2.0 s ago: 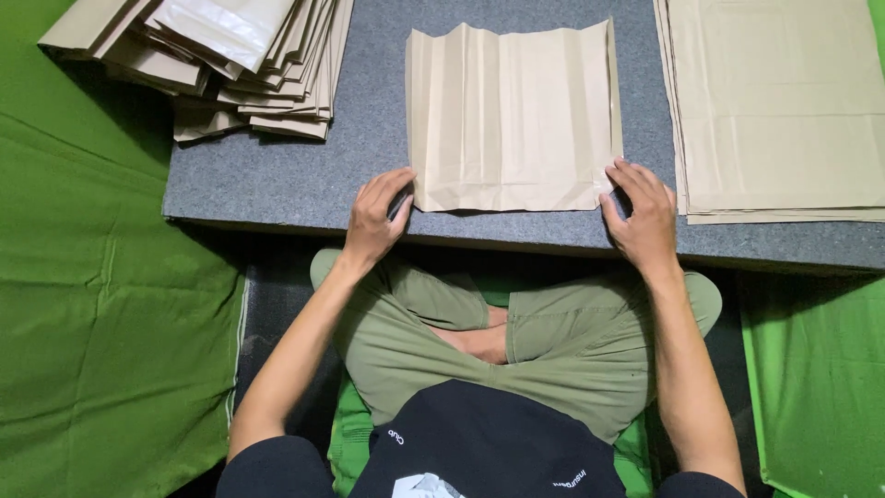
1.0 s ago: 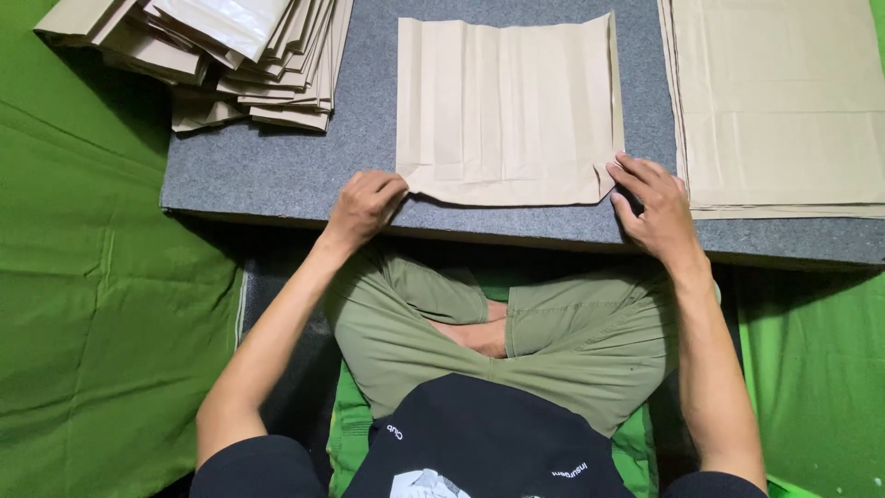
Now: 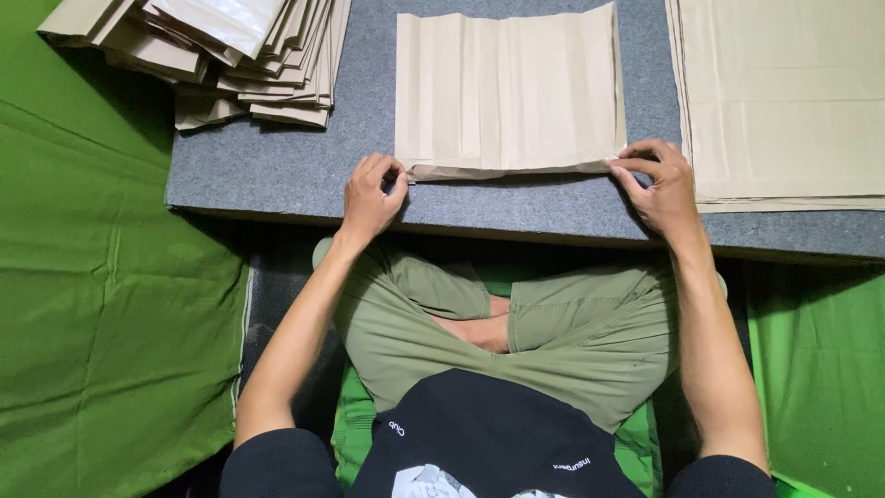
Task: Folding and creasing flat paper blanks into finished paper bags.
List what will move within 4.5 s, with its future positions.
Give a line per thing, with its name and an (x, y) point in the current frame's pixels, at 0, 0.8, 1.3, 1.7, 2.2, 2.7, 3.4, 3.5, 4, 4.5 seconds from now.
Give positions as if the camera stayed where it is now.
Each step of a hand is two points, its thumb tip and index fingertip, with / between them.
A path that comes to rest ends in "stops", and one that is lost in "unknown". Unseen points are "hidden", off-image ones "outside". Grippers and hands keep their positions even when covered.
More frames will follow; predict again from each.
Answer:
left hand: (404, 177)/(399, 180) (409, 164)/(396, 173) (415, 162)/(414, 165) (445, 211)/(421, 168) (449, 218)/(422, 169) (449, 215)/(419, 167) (446, 214)/(419, 169) (447, 213)/(420, 169) (471, 210)/(432, 159) (531, 225)/(511, 167)
right hand: (612, 168)/(610, 167) (603, 160)/(614, 165) (608, 168)/(605, 159) (564, 202)/(597, 155) (549, 213)/(589, 155) (547, 213)/(595, 155) stops

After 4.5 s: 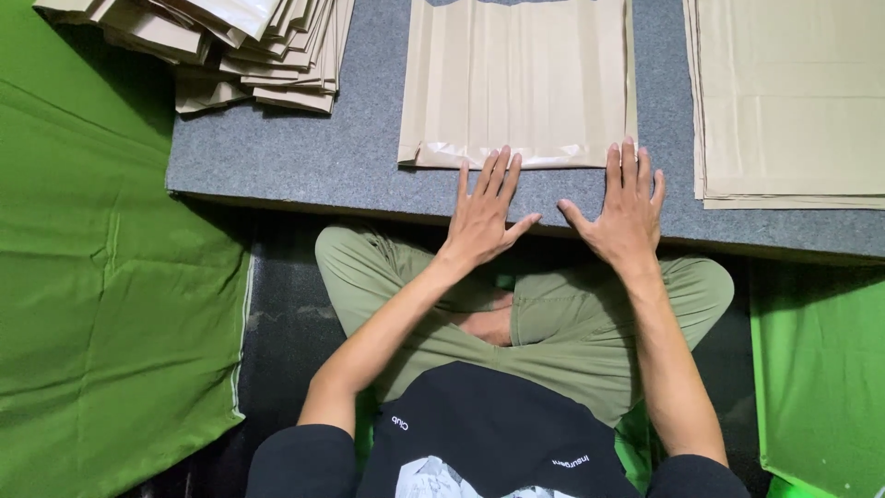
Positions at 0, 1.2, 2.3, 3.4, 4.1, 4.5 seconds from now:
left hand: (539, 217)/(520, 157) (452, 197)/(410, 152) (451, 183)/(404, 144) (424, 165)/(406, 156) (445, 170)/(439, 163) (443, 162)/(430, 139)

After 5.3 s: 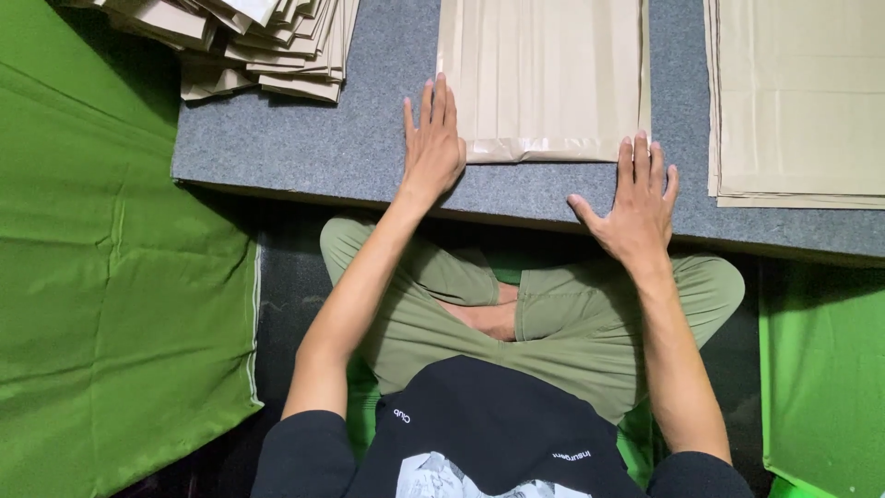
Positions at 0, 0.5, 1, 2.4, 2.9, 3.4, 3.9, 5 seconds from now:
creased brown paper bag blank: (545, 75) (547, 72) (543, 62) (546, 61) (545, 63) (544, 60) (550, 56) (551, 56)
left hand: (451, 142)/(446, 90) (478, 108)/(451, 67) (460, 118)/(449, 76) (479, 126)/(463, 81) (480, 72)/(446, 34) (465, 38)/(432, 4) (456, 18)/outside (453, 10)/outside
right hand: (570, 199)/(629, 142) (572, 198)/(631, 140) (604, 152)/(638, 117) (459, 232)/(477, 160) stops

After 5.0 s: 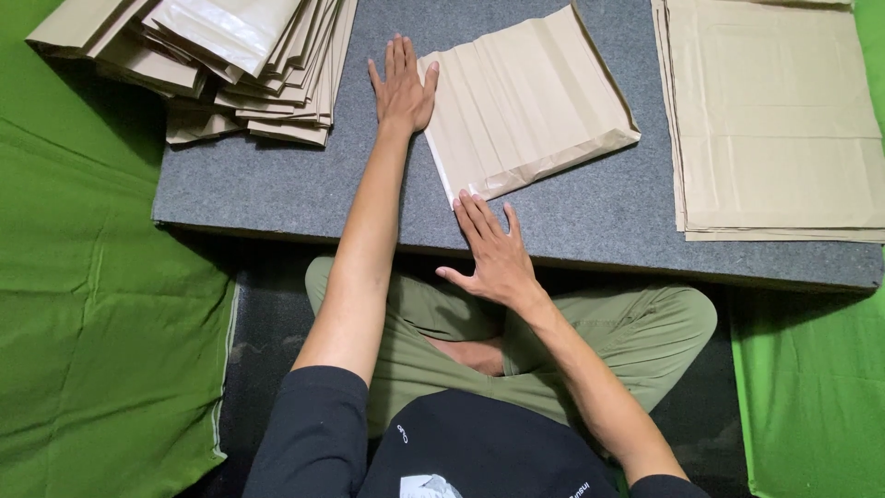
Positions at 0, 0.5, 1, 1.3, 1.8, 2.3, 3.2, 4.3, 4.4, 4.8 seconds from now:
creased brown paper bag blank: (523, 105) (522, 105) (522, 102) (519, 102) (520, 101) (536, 90) (512, 102) (517, 100) (518, 98) (534, 94)
left hand: (432, 65)/(404, 39) (432, 65)/(403, 39) (410, 70)/(399, 40) (408, 73)/(402, 47) (407, 72)/(402, 47) (397, 49)/(394, 37) (445, 175)/(425, 150) (428, 176)/(409, 138) (435, 169)/(412, 132) (462, 142)/(436, 100)
right hand: (442, 271)/(459, 201) (442, 271)/(459, 200) (450, 235)/(458, 197) (458, 211)/(455, 189) (456, 195)/(453, 181) (496, 154)/(494, 140) (448, 197)/(447, 183) (539, 204)/(557, 162) (533, 208)/(558, 161) (534, 209)/(560, 162)

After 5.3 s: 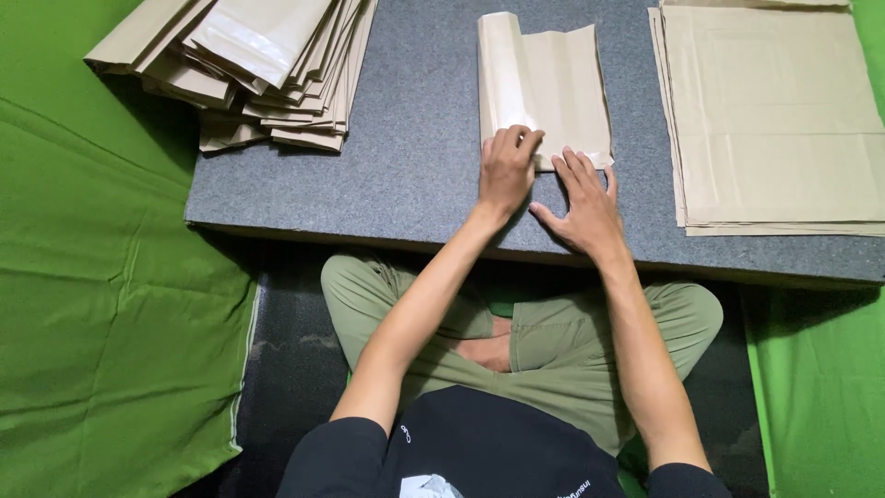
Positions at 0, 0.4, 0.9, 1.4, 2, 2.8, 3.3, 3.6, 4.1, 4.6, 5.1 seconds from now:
creased brown paper bag blank: (543, 94) (543, 95) (543, 97) (543, 95) (539, 106) (534, 105) (534, 104) (532, 103) stops
left hand: (529, 152)/(542, 132) (531, 172)/(535, 155) (526, 173)/(533, 165) (521, 152)/(526, 139) (539, 111)/(504, 75) (529, 99)/(499, 59) (530, 131)/(506, 88) stops
right hand: (528, 205)/(554, 160) (528, 206)/(552, 161) (528, 207)/(551, 159) (504, 230)/(527, 174) (502, 238)/(527, 174) (501, 240)/(526, 173) (618, 163)/(618, 149) (599, 158)/(603, 158) (589, 161)/(613, 145) (585, 155)/(599, 138) (575, 141)/(587, 118)

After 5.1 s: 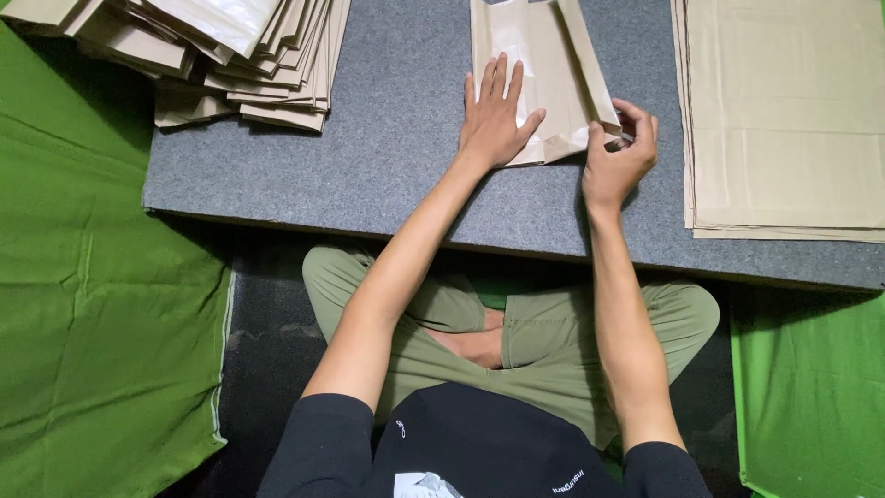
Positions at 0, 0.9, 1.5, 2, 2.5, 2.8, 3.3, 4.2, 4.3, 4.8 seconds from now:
creased brown paper bag blank: (542, 79) (517, 79) (511, 75) (507, 78) (500, 80) (506, 80) stops
left hand: (540, 111)/(516, 63) (520, 117)/(510, 65) (490, 74)/(491, 42) (483, 118)/(477, 92) (483, 138)/(471, 102) (487, 139)/(483, 108) (511, 131)/(503, 108) (505, 152)/(489, 119) (501, 152)/(494, 123) (497, 139)/(494, 121)
right hand: (594, 127)/(612, 102) (542, 147)/(540, 106) (535, 157)/(522, 108) (515, 160)/(512, 125) (511, 153)/(523, 104) (511, 150)/(535, 98) (504, 145)/(537, 92) (507, 162)/(529, 90) (501, 162)/(517, 95) (506, 152)/(517, 101)

